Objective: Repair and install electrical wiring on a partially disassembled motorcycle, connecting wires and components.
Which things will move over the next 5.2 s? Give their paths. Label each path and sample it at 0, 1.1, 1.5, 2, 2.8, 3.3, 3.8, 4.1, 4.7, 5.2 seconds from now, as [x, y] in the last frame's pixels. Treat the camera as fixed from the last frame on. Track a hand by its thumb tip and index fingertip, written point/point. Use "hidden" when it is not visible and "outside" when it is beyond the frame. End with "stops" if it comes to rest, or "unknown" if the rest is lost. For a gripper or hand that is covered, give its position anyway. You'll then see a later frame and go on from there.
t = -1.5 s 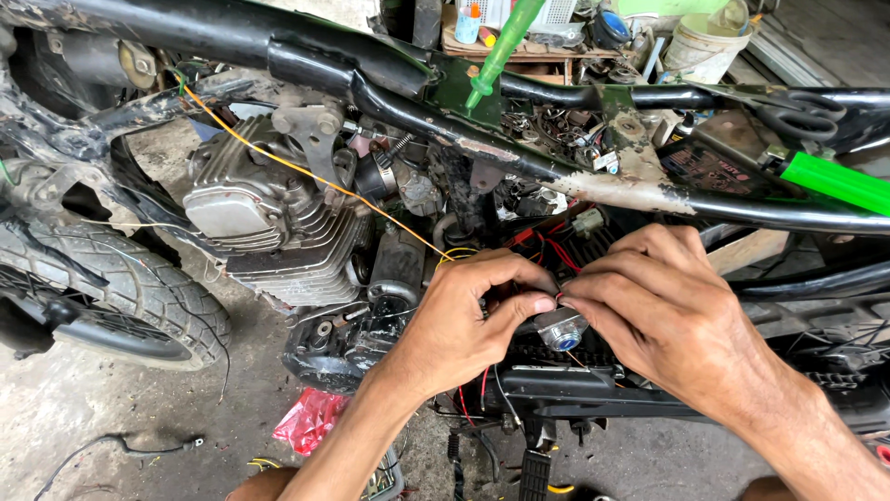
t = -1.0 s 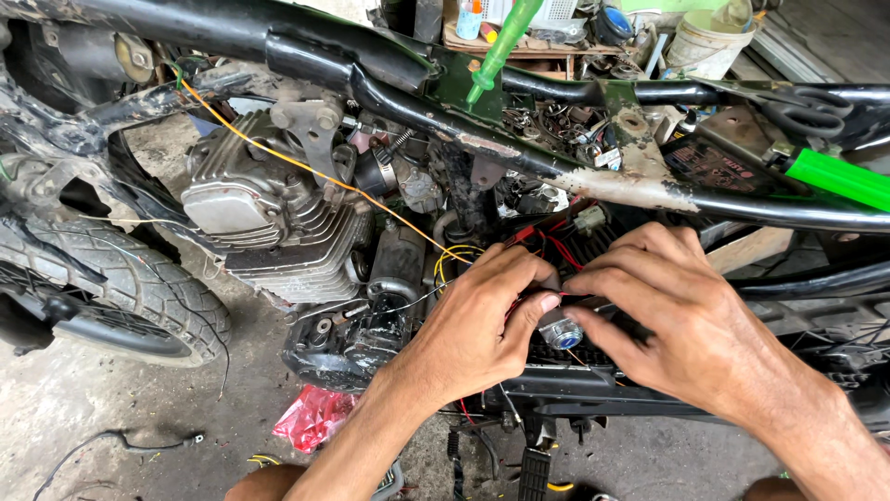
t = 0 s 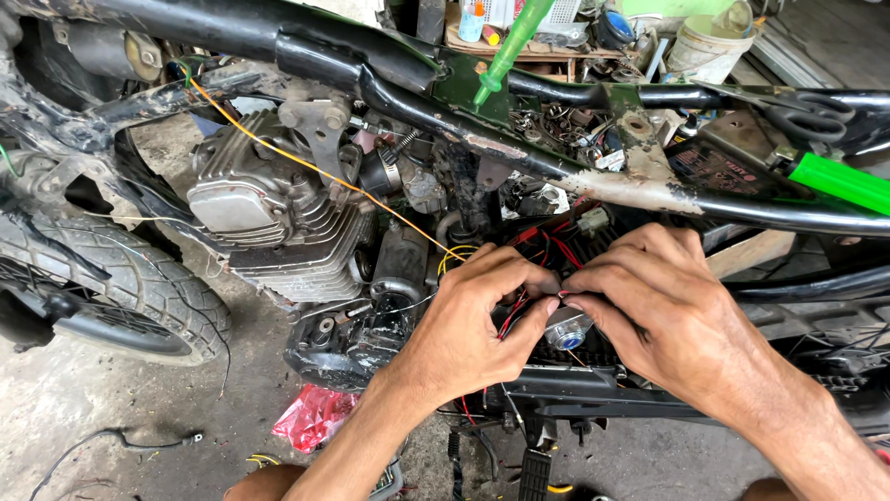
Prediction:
red and black wire pair: [509, 320] [510, 387] [508, 392] [503, 349] [511, 323] [508, 330] [525, 339] [535, 342] [521, 339] [513, 336]
left hand: [551, 301]/[553, 297] [532, 291]/[541, 291] [542, 307]/[543, 299] [538, 297]/[541, 301] [544, 309]/[553, 313] [544, 307]/[531, 302] [556, 293]/[556, 293] [560, 293]/[560, 289] [574, 303]/[574, 286] [574, 299]/[571, 293]
right hand: [571, 305]/[574, 292] [554, 307]/[553, 298] [558, 308]/[561, 301] [559, 307]/[560, 297] [557, 312]/[561, 296] [565, 297]/[563, 282] [577, 296]/[573, 274] [590, 294]/[580, 283] [593, 296]/[590, 280] [599, 296]/[584, 275]

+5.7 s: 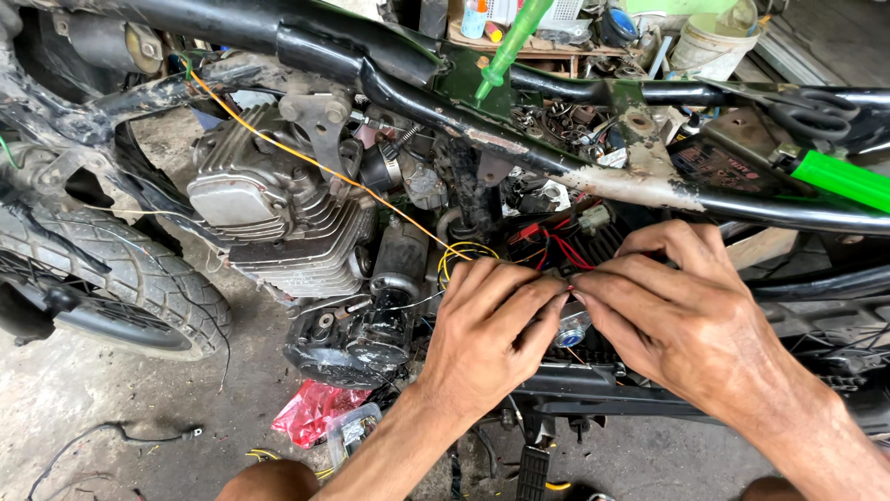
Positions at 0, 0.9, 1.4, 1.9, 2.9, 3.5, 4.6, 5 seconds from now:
green lighter: [840, 177] [840, 177] [840, 177] [840, 177] [840, 177] [840, 177] [849, 192] [842, 238]
red and black wire pair: [523, 334] [490, 374] [504, 325] [514, 406] [527, 327] [527, 331] [521, 336] [502, 337]
red connector wire: [573, 287] [573, 283] [585, 279] [583, 285] [587, 291] [593, 287] [588, 292] [587, 292]
left hand: [563, 292]/[561, 290] [525, 294]/[537, 280] [550, 295]/[549, 287] [567, 292]/[574, 284] [578, 299]/[573, 292] [574, 299]/[571, 294] [578, 307]/[576, 293] [558, 311]/[552, 300]
right hand: [582, 295]/[578, 278] [578, 293]/[574, 275] [598, 293]/[590, 272] [597, 296]/[591, 276] [600, 299]/[594, 284] [597, 291]/[598, 265] [798, 182]/[801, 157] [786, 245]/[810, 177]

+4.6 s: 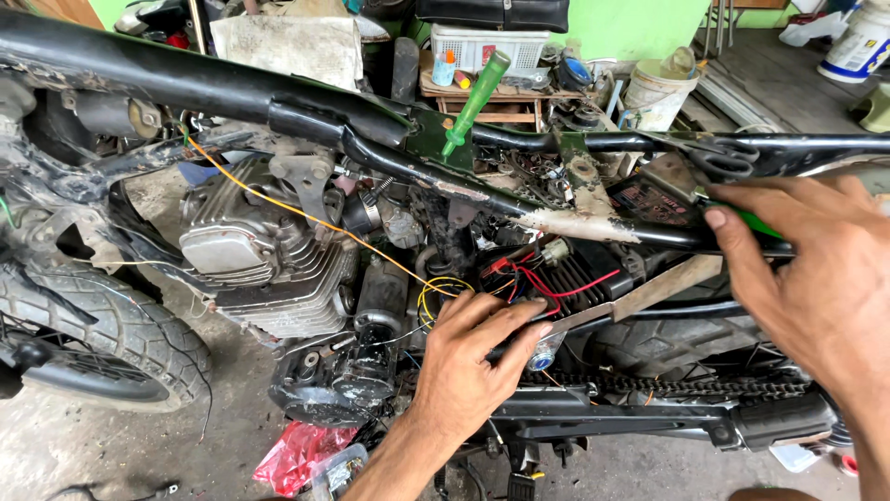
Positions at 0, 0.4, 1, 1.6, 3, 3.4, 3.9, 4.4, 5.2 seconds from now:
green lighter: [751, 217] [745, 254] [580, 379] [575, 381] [571, 359] [579, 354] [561, 359] [570, 360] [570, 366]
red and black wire pair: [498, 354] [480, 356] [478, 356] [479, 360] [481, 349] [482, 346] [479, 351] [477, 357] [489, 332]
left hand: [546, 325]/[544, 312] [529, 329]/[523, 320] [527, 327]/[529, 321] [523, 332]/[526, 327] [524, 338]/[518, 315] [520, 340]/[513, 308] [519, 342]/[512, 309] [522, 330]/[521, 329] [527, 336]/[529, 337]
right hand: [716, 210]/[717, 189] [710, 262]/[722, 206] [590, 334]/[565, 386] [568, 362]/[570, 364] [583, 333]/[560, 358] [590, 329]/[578, 352] [574, 381]/[571, 340] [583, 334]/[567, 365] [583, 345]/[577, 378]

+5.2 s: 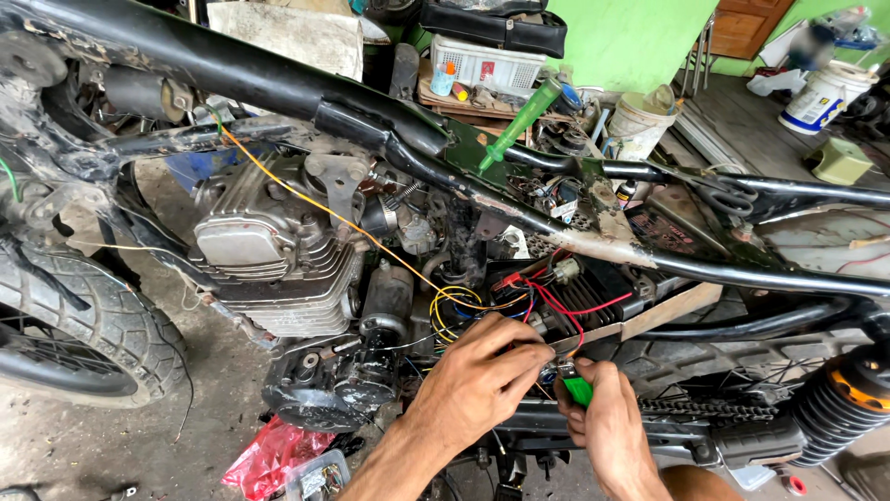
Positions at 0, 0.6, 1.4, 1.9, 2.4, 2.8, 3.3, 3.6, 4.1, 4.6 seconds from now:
green lighter: [576, 387] [579, 379] [574, 374] [581, 370] [574, 374] [578, 375] [576, 375] [579, 375] [625, 373] [787, 238]
red and black wire pair: [509, 351] [507, 386] [503, 356] [504, 361] [501, 364] [503, 365] [502, 367] [500, 368] [518, 338] [514, 350]
red connector wire: [578, 338] [581, 337] [575, 319] [580, 325] [579, 327] [579, 329] [580, 329] [577, 328] stops
left hand: [547, 357]/[549, 359] [550, 356]/[551, 355] [544, 334]/[543, 330] [547, 346]/[548, 336] [545, 350]/[545, 342] [545, 352]/[544, 346] [547, 353]/[545, 347] [550, 356]/[547, 343] [571, 331]/[563, 317] [555, 348]/[533, 307]
right hand: [587, 366]/[581, 398] [597, 367]/[586, 386] [585, 343]/[576, 394] [592, 340]/[582, 388] [583, 349]/[568, 387] [591, 351]/[575, 388] [588, 354]/[570, 388] [594, 354]/[580, 389] [657, 360]/[627, 387] [774, 249]/[762, 219]

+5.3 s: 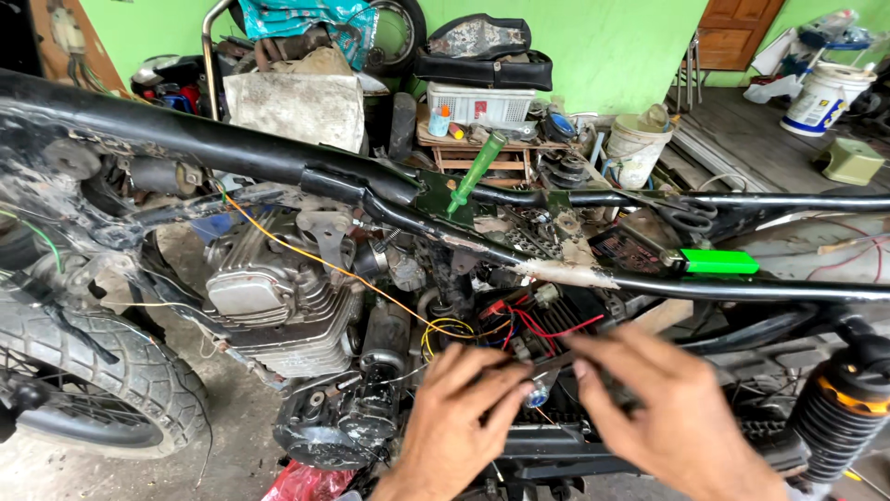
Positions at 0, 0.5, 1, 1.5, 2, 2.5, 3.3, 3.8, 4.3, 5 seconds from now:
red and black wire pair: [487, 415] [493, 409] [492, 391] [508, 379] [503, 372] [504, 373] [505, 383] [486, 384] [483, 389] [477, 411]
red connector wire: [552, 348] [551, 343] [557, 344] [569, 342] [569, 341] [565, 333] [558, 343] [555, 344] stops
left hand: [531, 386]/[528, 368] [529, 379]/[532, 368] [529, 363]/[523, 359] [541, 350]/[531, 350] [542, 352]/[536, 340] [541, 347]/[539, 346] [543, 363]/[539, 347] [505, 312]/[492, 296] [511, 323]/[510, 324] [508, 312]/[504, 293]
right hand: [586, 369]/[572, 340] [560, 377]/[553, 350] [584, 353]/[565, 338] [576, 367]/[573, 343] [578, 370]/[572, 345] [607, 366]/[576, 338] [591, 373]/[571, 335] [590, 367]/[572, 319] [578, 368]/[558, 328] [585, 346]/[580, 328]

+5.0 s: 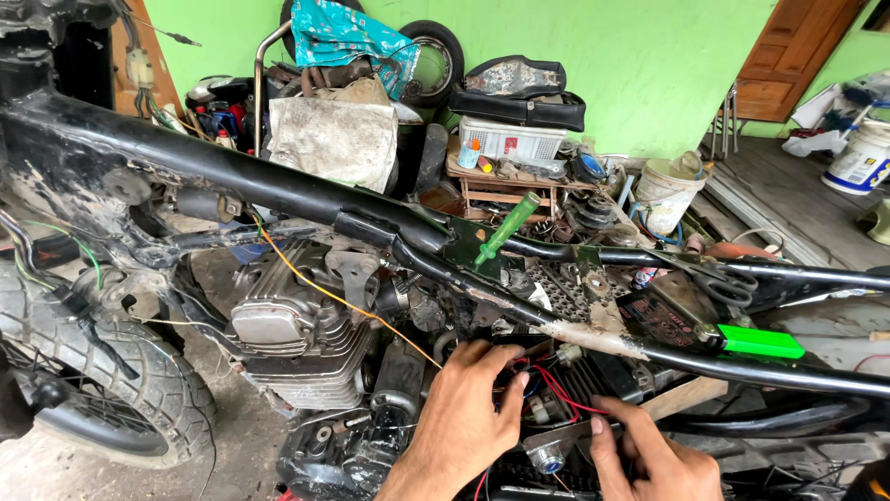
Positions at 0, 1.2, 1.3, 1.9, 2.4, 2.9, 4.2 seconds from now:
red connector wire: [576, 413] [576, 413] [554, 412] [570, 402] [536, 406] [525, 405] [556, 397]
left hand: [525, 374]/[522, 352] [500, 382]/[524, 356] [499, 384]/[521, 357] [491, 381]/[518, 356] [492, 387]/[516, 361] [491, 408]/[492, 396] [526, 411]/[523, 402]
right hand: [604, 420]/[601, 398] [565, 438]/[576, 447] [570, 424]/[556, 427] [578, 416]/[544, 395] [523, 416]/[516, 407] [517, 415]/[510, 400] [562, 427]/[525, 361]

